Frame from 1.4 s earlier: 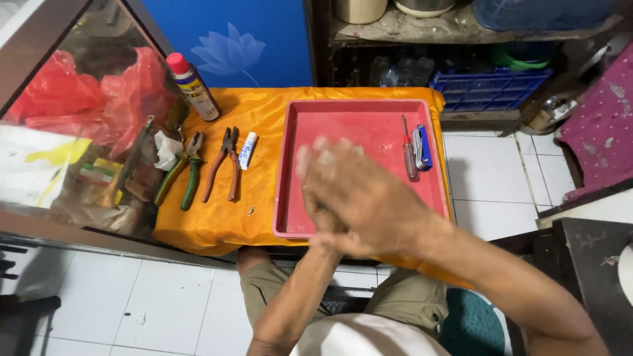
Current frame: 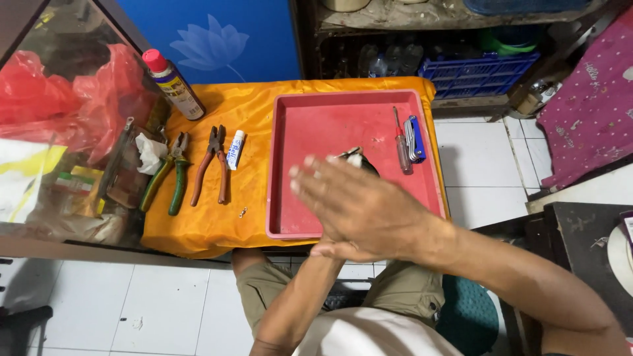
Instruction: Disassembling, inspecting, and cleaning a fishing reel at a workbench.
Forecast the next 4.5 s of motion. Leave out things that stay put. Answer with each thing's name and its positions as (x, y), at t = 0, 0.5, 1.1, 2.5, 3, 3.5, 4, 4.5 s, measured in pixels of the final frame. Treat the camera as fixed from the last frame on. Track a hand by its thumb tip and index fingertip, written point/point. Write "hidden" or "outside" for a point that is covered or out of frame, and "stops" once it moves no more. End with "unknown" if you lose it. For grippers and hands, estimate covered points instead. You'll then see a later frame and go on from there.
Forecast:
black and gold fishing reel: (358, 170) (332, 177) (336, 192) (334, 203) (321, 202) (322, 209) (321, 203) (320, 199)
crumpled white wiping tissue: (354, 160) (360, 172) hidden hidden (358, 187) (350, 196) (344, 205) (345, 220)
left hand: (301, 178)/(316, 165) (323, 165)/(345, 149) (316, 175)/(340, 158) (299, 193)/(340, 164) (295, 196)/(330, 164) (290, 194)/(337, 172) (292, 194)/(327, 185) (287, 186)/(335, 163)
right hand: (314, 256)/(296, 183) (331, 260)/(305, 200) (336, 216)/(328, 162) (336, 254)/(365, 198) (320, 276)/(305, 206) (312, 285)/(301, 194) (335, 243)/(325, 195) (335, 222)/(329, 188)

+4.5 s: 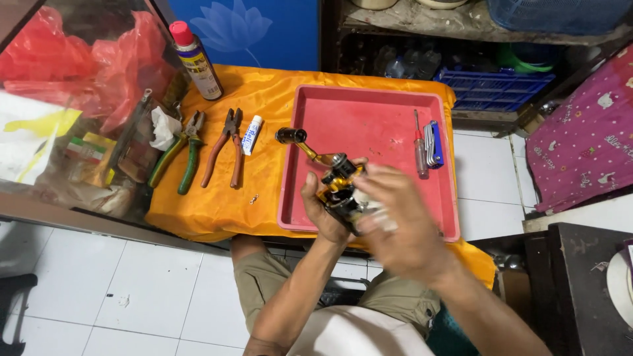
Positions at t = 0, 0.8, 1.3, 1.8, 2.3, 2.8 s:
black and gold fishing reel: (343, 190) (349, 190) (385, 186) (377, 190) (373, 186) (373, 184)
crumpled white wiping tissue: (375, 212) (387, 176) (409, 150) (401, 154) (412, 181) (398, 175)
left hand: (312, 174)/(362, 156) (324, 187)/(348, 167) (406, 213)/(364, 150) (417, 208)/(367, 140) (410, 197)/(363, 139) (411, 204)/(364, 138)
right hand: (365, 213)/(361, 179) (385, 187)/(376, 146) (418, 140)/(405, 125) (407, 143)/(396, 131) (399, 181)/(397, 173) (405, 193)/(394, 186)

